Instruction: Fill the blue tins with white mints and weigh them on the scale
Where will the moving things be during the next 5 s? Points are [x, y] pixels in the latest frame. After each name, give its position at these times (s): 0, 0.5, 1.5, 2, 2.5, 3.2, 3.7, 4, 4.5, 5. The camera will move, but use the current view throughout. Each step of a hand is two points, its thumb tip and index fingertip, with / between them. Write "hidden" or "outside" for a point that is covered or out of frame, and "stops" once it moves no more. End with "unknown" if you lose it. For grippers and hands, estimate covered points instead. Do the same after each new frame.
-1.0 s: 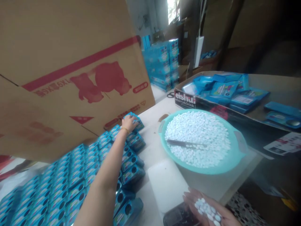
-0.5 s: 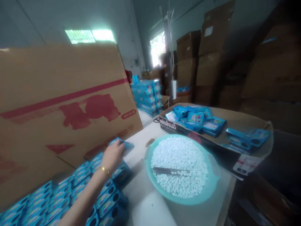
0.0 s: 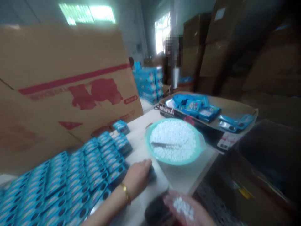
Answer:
blue mint tin: [150, 173] [147, 174] [147, 174] [152, 144] [159, 141] [150, 174] stops
handful of white mints: [184, 208] outside [182, 209] [170, 153] [174, 158] [180, 166] [191, 174] [191, 171] [182, 174] [174, 180]
left hand: [149, 174]/[149, 168] outside/[190, 225] [154, 192]/[140, 175] [151, 152]/[155, 144] [154, 146]/[155, 138] [148, 182]/[144, 170] [121, 178]/[115, 170] [119, 178]/[117, 173] [147, 182]/[144, 170] [168, 182]/[169, 177]
right hand: [177, 193]/[172, 193] [182, 208]/[174, 203] [176, 198]/[170, 193] [170, 146]/[168, 144] unknown

